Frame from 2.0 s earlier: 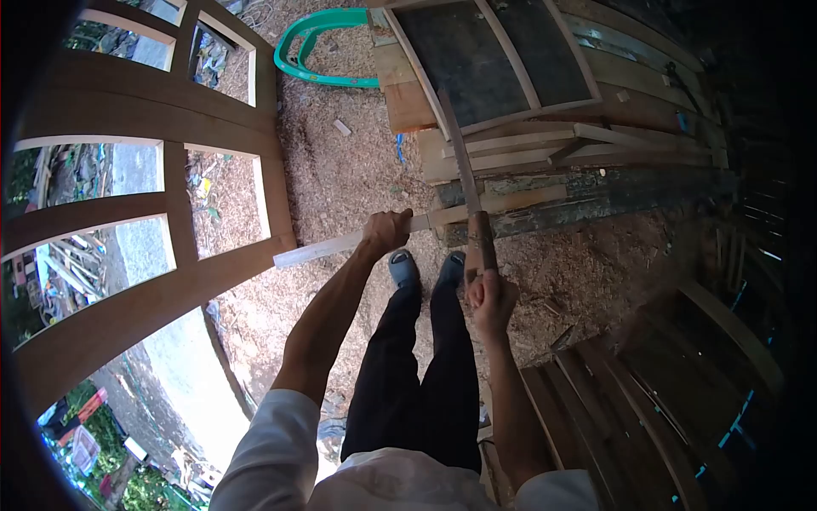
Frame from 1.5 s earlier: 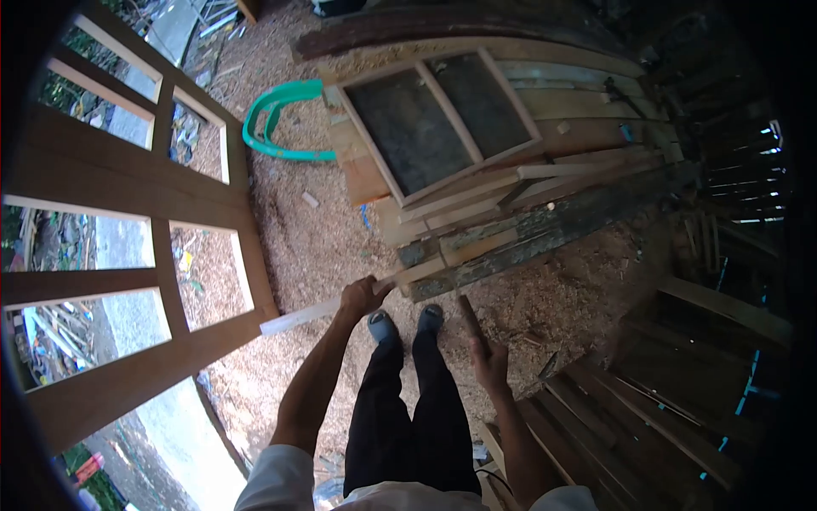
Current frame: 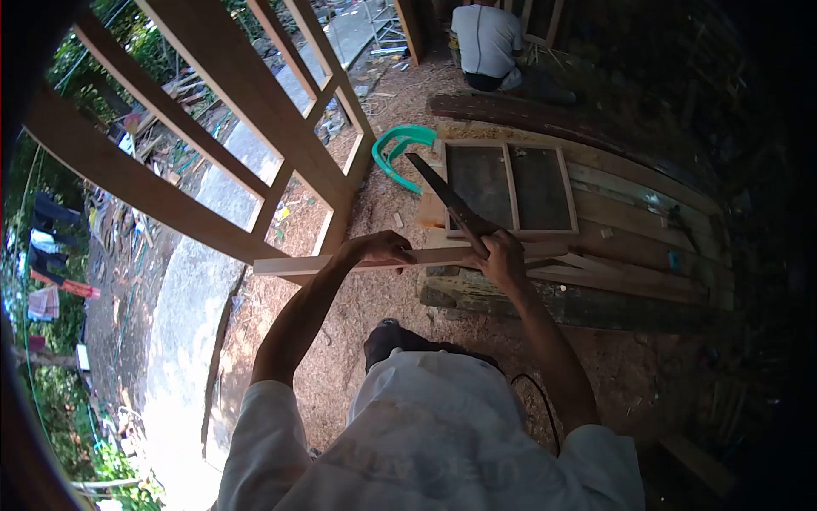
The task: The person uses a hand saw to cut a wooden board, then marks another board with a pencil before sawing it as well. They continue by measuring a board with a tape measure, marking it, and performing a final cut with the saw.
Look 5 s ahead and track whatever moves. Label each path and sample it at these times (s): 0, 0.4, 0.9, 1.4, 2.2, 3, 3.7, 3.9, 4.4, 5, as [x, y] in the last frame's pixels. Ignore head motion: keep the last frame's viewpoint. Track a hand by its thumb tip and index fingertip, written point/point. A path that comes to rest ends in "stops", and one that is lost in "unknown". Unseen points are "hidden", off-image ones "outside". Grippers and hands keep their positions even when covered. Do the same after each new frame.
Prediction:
hand saw with wooden handle: [457, 208] [464, 215] [455, 232] [465, 254] [466, 254] [468, 250] [468, 252] [468, 251] [442, 289] [419, 305]
long pale wooden strip: [419, 257] [426, 250] [411, 263] [418, 276] [429, 275] [432, 277] [430, 275] [426, 276] stops
left hand: [411, 264]/[409, 256] [410, 261]/[417, 245] [401, 270]/[405, 257] [408, 283]/[412, 271] [419, 271]/[421, 263] [447, 256]/[443, 260] [447, 258]/[443, 260] [447, 257]/[444, 260] [408, 279]/[411, 272] [414, 278]/[412, 275]
right hand: [469, 258]/[485, 248] [465, 266]/[482, 249] [444, 279]/[456, 264] [462, 294]/[465, 282] [461, 294]/[464, 282] [469, 294]/[469, 284] [467, 295]/[468, 286] [468, 295]/[469, 284] [430, 322]/[430, 329] [413, 336]/[408, 344]

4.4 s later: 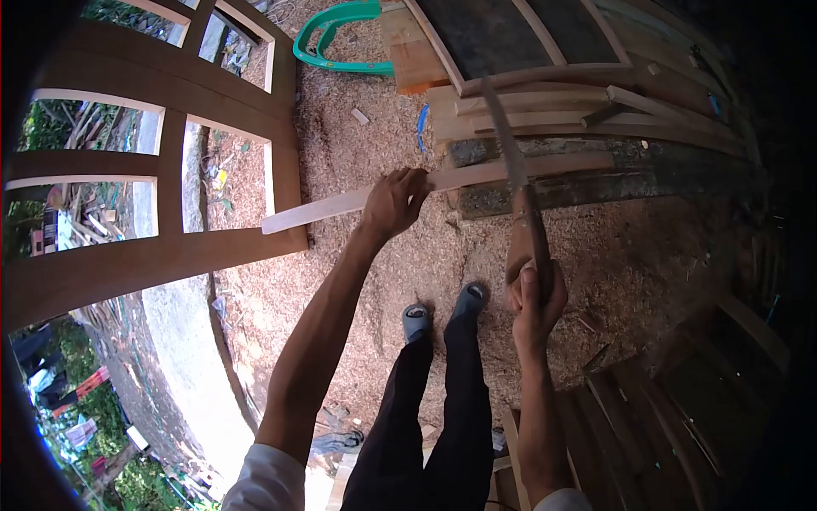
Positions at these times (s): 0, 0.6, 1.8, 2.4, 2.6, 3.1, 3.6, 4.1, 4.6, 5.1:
hand saw with wooden handle: [522, 189] [469, 230] [457, 223] [456, 233] [460, 238] [449, 216] [443, 203] [444, 198] [448, 214] [460, 250]
left hand: [429, 188]/[427, 175] [434, 183]/[425, 178] [441, 177]/[418, 181] [441, 181]/[418, 185] [438, 178]/[415, 181] [439, 175]/[415, 182] [430, 200]/[427, 173] stops
right hand: [529, 271]/[524, 279] [482, 292]/[473, 306] [467, 286]/[460, 305] [459, 293]/[464, 319] [466, 301]/[460, 319] [454, 264]/[458, 292] [448, 246]/[451, 276] [456, 251]/[459, 281] [460, 264]/[461, 296] [466, 312]/[468, 335]

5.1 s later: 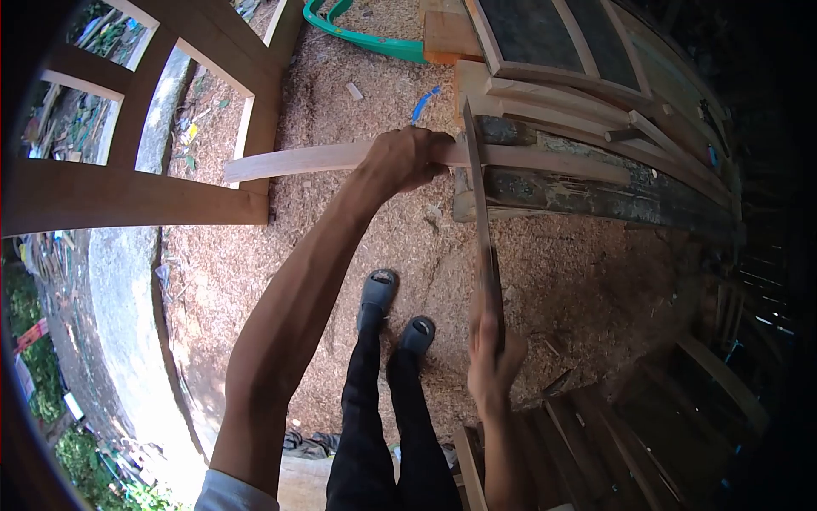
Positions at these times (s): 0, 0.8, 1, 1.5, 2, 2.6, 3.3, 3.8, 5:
hand saw with wooden handle: [484, 236] [489, 266] [491, 209] [477, 161] [482, 185] [477, 173] [491, 146] [489, 113] [574, 64]
long pale wooden strip: [449, 153] [454, 154] [455, 153] [452, 154] [451, 154] [455, 153] [452, 154] [455, 158] [482, 114]
left hand: [442, 171]/[447, 143] [443, 175]/[447, 148] [446, 181]/[450, 152] [444, 176]/[444, 147] [441, 172]/[443, 146] [448, 172]/[417, 153] [445, 177]/[416, 155] [455, 166]/[423, 158] [446, 130]/[427, 115]
right hand: [485, 315]/[477, 344] [493, 340]/[478, 365] [495, 262]/[480, 305] [485, 219]/[477, 264] [493, 262]/[481, 305] [474, 247]/[464, 275] [494, 224]/[483, 264] [494, 148]/[495, 200] [620, 152]/[610, 217]

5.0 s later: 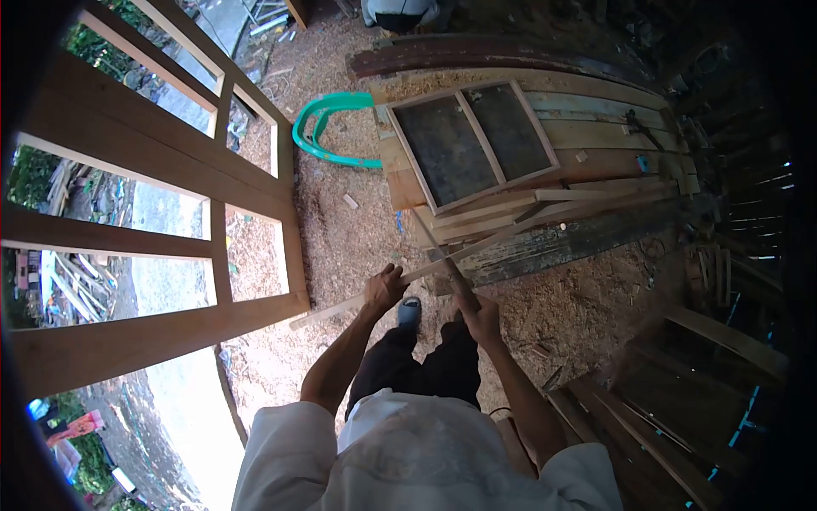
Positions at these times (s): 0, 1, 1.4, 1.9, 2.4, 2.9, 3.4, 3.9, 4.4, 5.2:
hand saw with wooden handle: [446, 259] [481, 239] [496, 217] [470, 231] [481, 282] [455, 282] [443, 283] [436, 295] [439, 296] [439, 281]
long pale wooden strip: [421, 271] [445, 248] [452, 239] [437, 234] [451, 270] [430, 274] stops
left hand: [408, 283]/[399, 278] [445, 260]/[424, 243] [444, 256]/[429, 230] [434, 248]/[424, 229] [448, 282]/[440, 268] [426, 278]/[421, 275] [425, 274]/[412, 273] [428, 271]/[412, 280] stops
right hand: [457, 298]/[465, 313] [500, 289]/[505, 292] [511, 270]/[517, 279] [491, 281]/[497, 287] [492, 326]/[497, 338] [468, 318]/[464, 330] [454, 318]/[453, 329] [443, 329]/[445, 337] [443, 332]/[445, 345] [444, 318]/[443, 331]

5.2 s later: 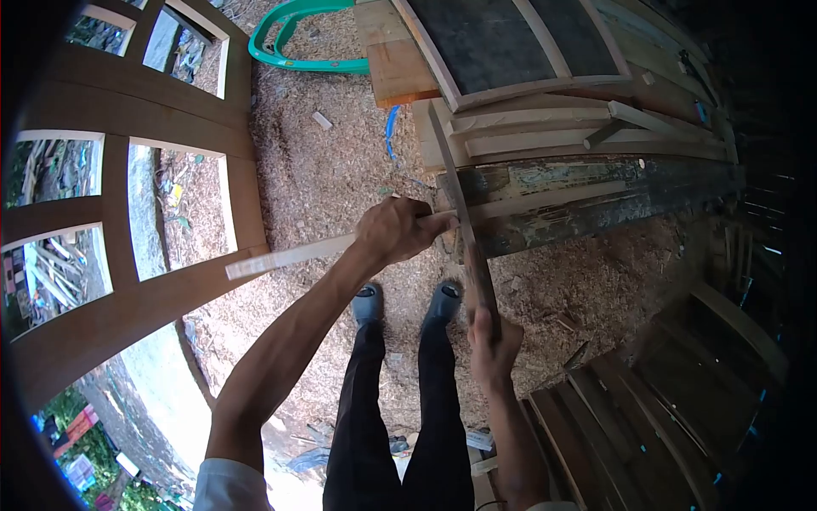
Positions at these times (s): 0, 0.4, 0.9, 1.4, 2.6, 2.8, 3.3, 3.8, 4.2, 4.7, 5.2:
hand saw with wooden handle: [467, 236] [486, 239] [486, 239] [461, 244] [475, 247] [472, 251] [457, 241] [442, 236] [433, 211] [426, 196] [432, 194]
long pale wooden strip: [447, 220] [455, 223] [432, 223] [441, 223] [424, 223] [423, 223] [415, 225] stops
left hand: [454, 219]/[421, 226] [458, 239]/[435, 218] [417, 247]/[398, 225] [425, 231]/[400, 225] [426, 225]/[403, 220] [421, 222]/[403, 218] [396, 187]/[379, 215] [393, 187]/[379, 216] [392, 187]/[383, 216] [390, 189]/[382, 219] [392, 184]/[381, 213]
right hand: [479, 316]/[472, 335] [512, 316]/[504, 347] [514, 316]/[504, 343] [492, 309]/[486, 340] [492, 312]/[480, 349] [482, 326]/[470, 359] [480, 315]/[474, 364] [455, 293]/[457, 344] [447, 248]/[450, 300] [425, 222]/[436, 270] [453, 259]/[444, 299]

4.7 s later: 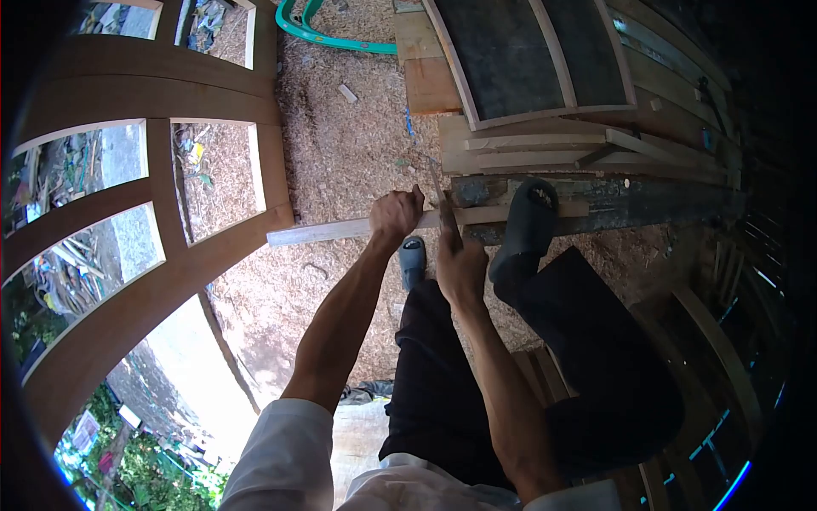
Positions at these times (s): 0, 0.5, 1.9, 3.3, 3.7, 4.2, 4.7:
hand saw with wooden handle: [446, 211] [449, 206] [453, 256] [455, 260] [443, 203] [462, 229] [462, 266]
right hand: [443, 230]/[446, 259] [458, 252]/[449, 277] [458, 293]/[456, 328] [464, 292]/[464, 329] [444, 242]/[440, 259] [479, 262]/[477, 300] [471, 307]/[466, 343]

